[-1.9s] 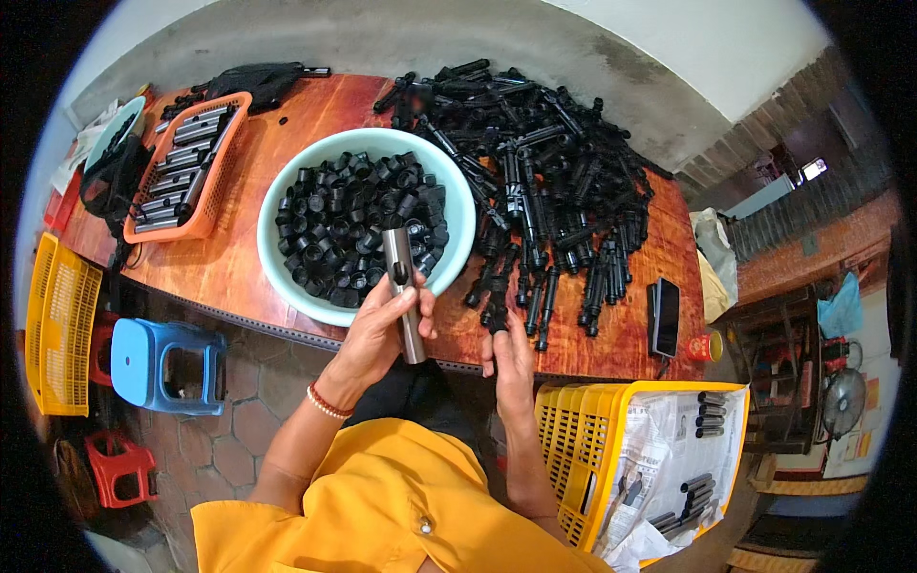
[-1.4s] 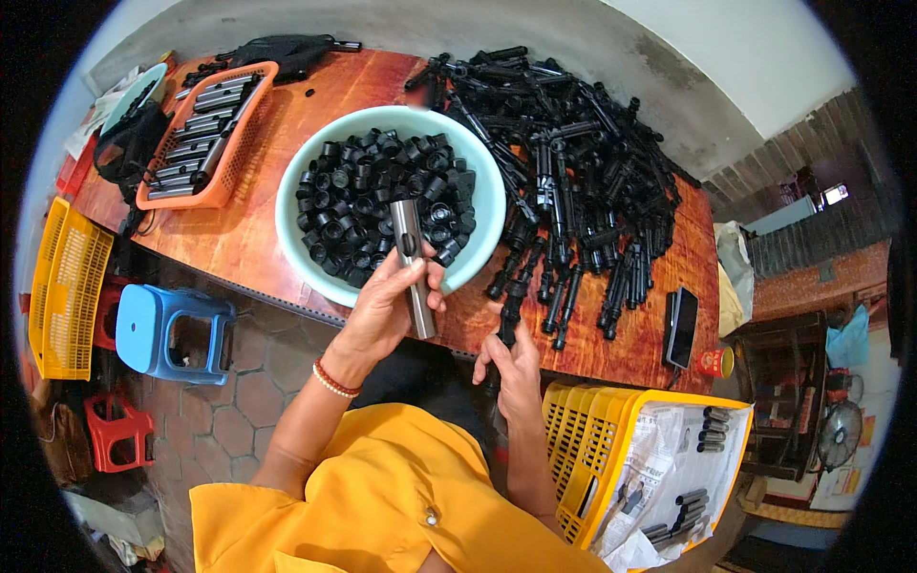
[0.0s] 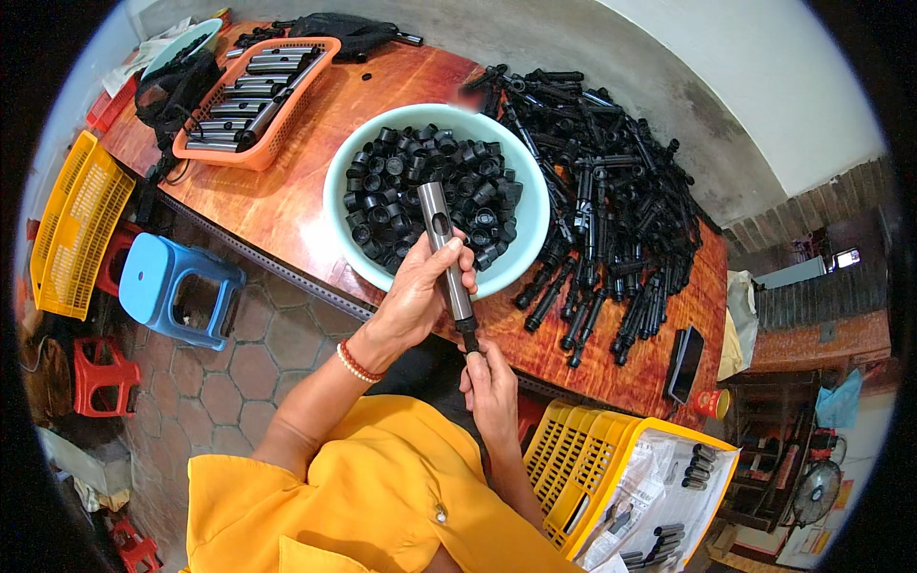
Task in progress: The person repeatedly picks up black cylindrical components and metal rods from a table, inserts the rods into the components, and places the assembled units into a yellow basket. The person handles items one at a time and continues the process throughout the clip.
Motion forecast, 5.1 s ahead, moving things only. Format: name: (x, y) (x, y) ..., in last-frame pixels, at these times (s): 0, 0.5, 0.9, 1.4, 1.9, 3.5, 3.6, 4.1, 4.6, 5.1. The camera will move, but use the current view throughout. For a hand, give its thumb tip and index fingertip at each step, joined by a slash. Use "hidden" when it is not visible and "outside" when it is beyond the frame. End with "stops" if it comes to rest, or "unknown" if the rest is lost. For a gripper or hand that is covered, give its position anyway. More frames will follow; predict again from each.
steel tube with oval slot: (446, 251) (466, 270) (477, 287) (476, 292) (484, 298) (429, 294) (428, 294) (428, 293) (466, 288) (495, 324)
black plastic insert rod: (471, 348) (474, 352) (481, 371) (478, 378) (483, 382) (485, 372) (485, 372) (486, 372) (530, 389) (536, 406)
left hand: (454, 238)/(463, 236) (477, 261)/(481, 258) (488, 284)/(493, 278) (485, 289)/(492, 282) (496, 297)/(501, 291) (449, 263)/(425, 296) (450, 264)/(425, 297) (447, 260)/(426, 296) (490, 257)/(464, 292) (521, 300)/(492, 333)
right hand: (471, 354)/(465, 350) (473, 353)/(466, 353) (482, 356)/(467, 357) (480, 360)/(459, 357) (487, 365)/(468, 371) (471, 378)/(493, 357) (473, 378)/(494, 357) (473, 378)/(495, 355) (631, 383)/(584, 321) (616, 394)/(577, 320)

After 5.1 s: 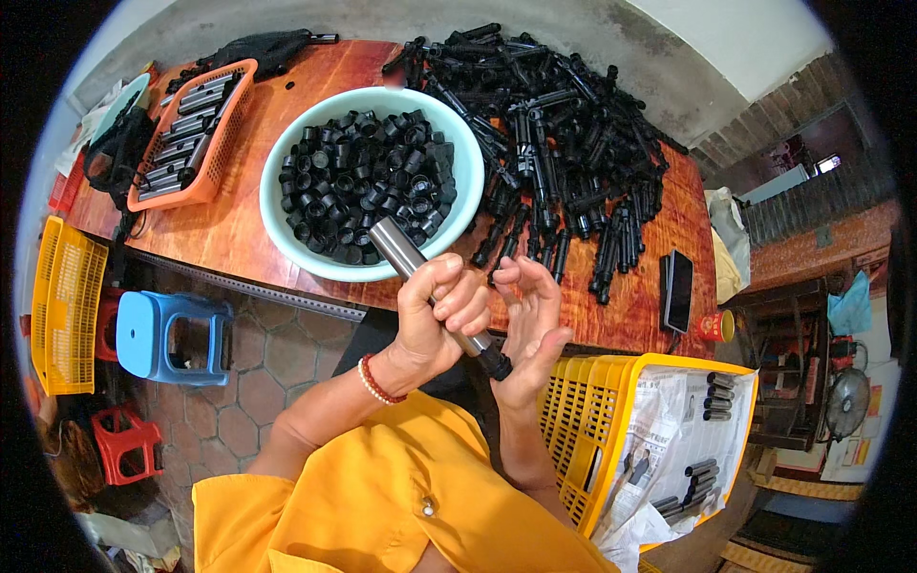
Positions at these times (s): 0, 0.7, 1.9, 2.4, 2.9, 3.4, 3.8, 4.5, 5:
steel tube with oval slot: (431, 285) (415, 277) (373, 274) (452, 301) (483, 281) (485, 276) (483, 277) (474, 280) (475, 280)
black plastic insert rod: (494, 362) (466, 340) (439, 333) hidden hidden hidden hidden hidden hidden
black plastic end cap: hidden hidden hidden hidden hidden (438, 145) (474, 194) (475, 266) (474, 267)
left hand: (453, 255)/(431, 295) (429, 239)/(409, 278) (382, 232)/(366, 275) (479, 309)/(458, 315) (497, 287)/(479, 282) (494, 287)/(482, 281) (490, 289)/(486, 277) (490, 289)/(487, 270) (491, 289)/(491, 265)
right hand: (579, 333)/(522, 262) (552, 330)/(517, 273) (609, 419)/(631, 324) (547, 291)/(549, 287) (535, 232)/(536, 227) (441, 166)/(437, 148) (475, 206)/(469, 186) (481, 284)/(464, 252) (485, 285)/(474, 249)

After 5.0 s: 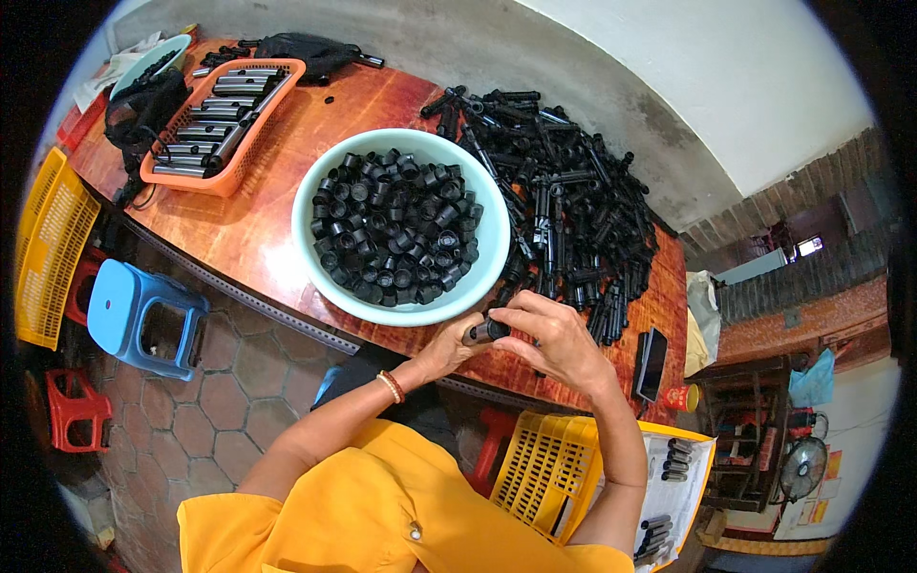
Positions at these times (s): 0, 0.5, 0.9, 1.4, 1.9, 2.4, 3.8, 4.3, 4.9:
steel tube with oval slot: (477, 334) (476, 338) hidden hidden hidden hidden hidden (311, 260) (231, 108)
black plastic end cap: (496, 328) (494, 334) hidden hidden hidden hidden hidden (315, 251) hidden
right hand: (502, 345)/(499, 312) (503, 351)/(496, 316) (441, 344)/(464, 345) (434, 356)/(462, 352) (436, 351)/(457, 335) (440, 367)/(448, 349) (483, 322)/(485, 314) (499, 351)/(483, 343) (462, 352)/(464, 342)

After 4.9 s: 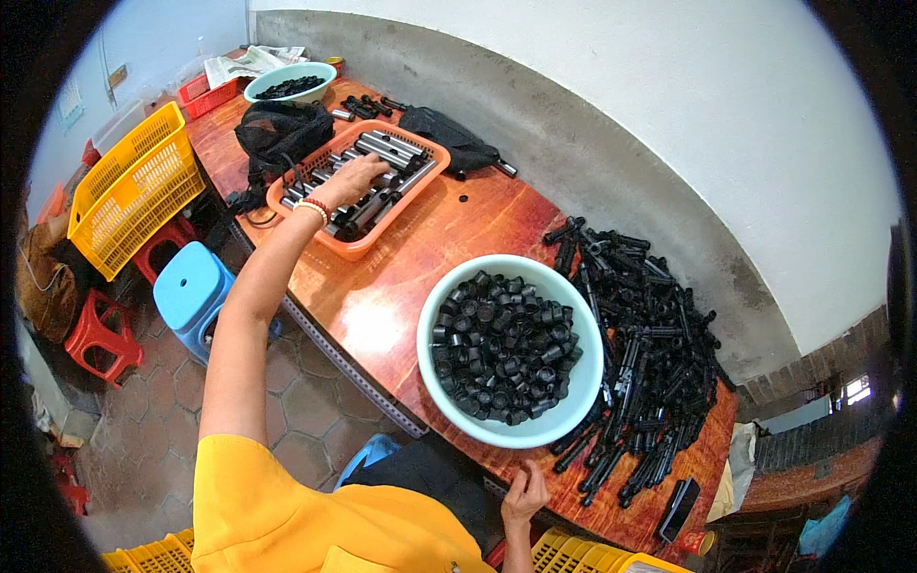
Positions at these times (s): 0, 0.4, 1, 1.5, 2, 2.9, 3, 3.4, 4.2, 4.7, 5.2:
black plastic insert rod: hidden hidden hidden hidden hidden (535, 506) (535, 512) (527, 484) (518, 494) (526, 499) (528, 507)
left hand: (369, 181)/(386, 175) (379, 189)/(388, 178) (416, 240)/(422, 229) (477, 394)/(487, 387) (488, 417)/(493, 401) (530, 487)/(529, 488) (533, 511)/(527, 521) (518, 488)/(517, 492) (512, 501)/(508, 501) (520, 507)/(515, 507) (524, 512)/(520, 517)
right hand: (524, 470)/(529, 461) (520, 471)/(525, 464) (510, 467)/(514, 466) (565, 477)/(574, 469) (590, 392)/(613, 377) (563, 516)/(563, 504) (561, 510)/(572, 489) (605, 545)/(609, 537) outside outside outside

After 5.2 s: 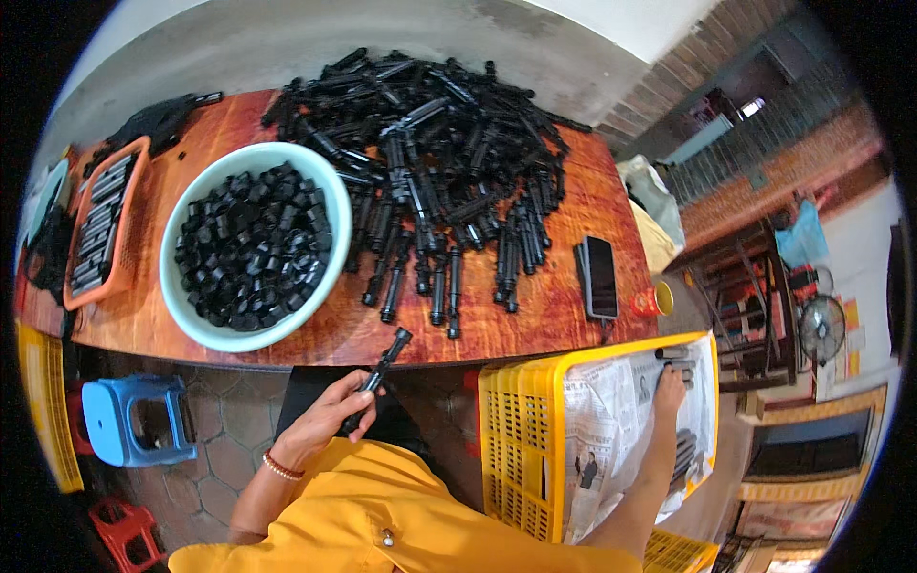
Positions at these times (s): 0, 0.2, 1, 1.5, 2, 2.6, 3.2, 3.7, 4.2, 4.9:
black plastic insert rod: (375, 381) (373, 383) (345, 378) (326, 378) (321, 372) (282, 375) (302, 380) (313, 374) (335, 355) (367, 374)
bunch of steel tubes: (676, 375) (675, 369) (638, 392) (638, 380) (673, 368) (355, 349) (393, 288) (393, 294) stops
steel tube with oval slot: hidden hidden hidden hidden hidden hidden hidden (367, 302) (340, 296) (340, 296)
left hand: (372, 391)/(380, 395) (368, 392)/(376, 398) (337, 386)/(347, 391) (320, 387)/(336, 390) (316, 386)/(330, 386) (281, 397)/(292, 392) (301, 399)/(312, 395) (310, 392)/(322, 389) (333, 368)/(343, 367) (357, 386)/(373, 384)
right hand: (667, 375)/(668, 374) (669, 374)/(670, 370) (642, 388)/(669, 384) (626, 379)/(659, 375) (664, 362)/(691, 348) (349, 368)/(360, 304) (393, 318)/(409, 254) (388, 308)/(419, 274) (416, 318)/(430, 293) (375, 359)/(361, 356)

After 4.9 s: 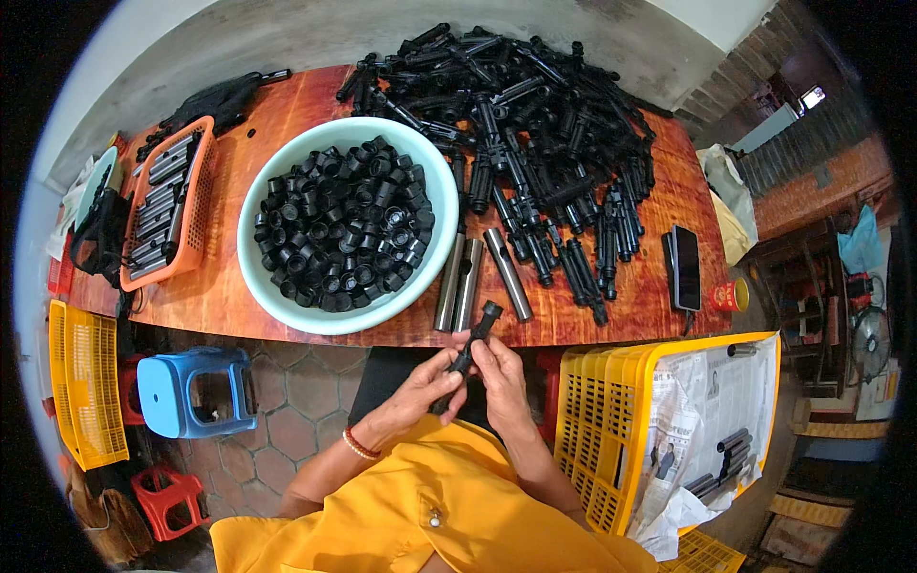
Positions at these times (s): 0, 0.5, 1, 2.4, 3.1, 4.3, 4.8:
black plastic insert rod: (467, 357) (529, 353) (519, 354) (489, 342) (449, 361) (458, 384) (459, 391)
steel tube with oval slot: (450, 282) (450, 282) (451, 299) (364, 318) (369, 302) (391, 331) (395, 332)
left hand: (458, 370)/(472, 367) (451, 323)/(430, 296) (434, 322)/(448, 333) (387, 303)/(402, 294) (389, 267)/(405, 280) (424, 300)/(430, 317) (430, 303)/(436, 316)
right hand: (477, 343)/(461, 338) (542, 338)/(524, 333) (528, 338)/(511, 334) (490, 328)/(470, 318) (454, 370)/(438, 365) (455, 372)/(438, 370) (459, 374)/(442, 379)

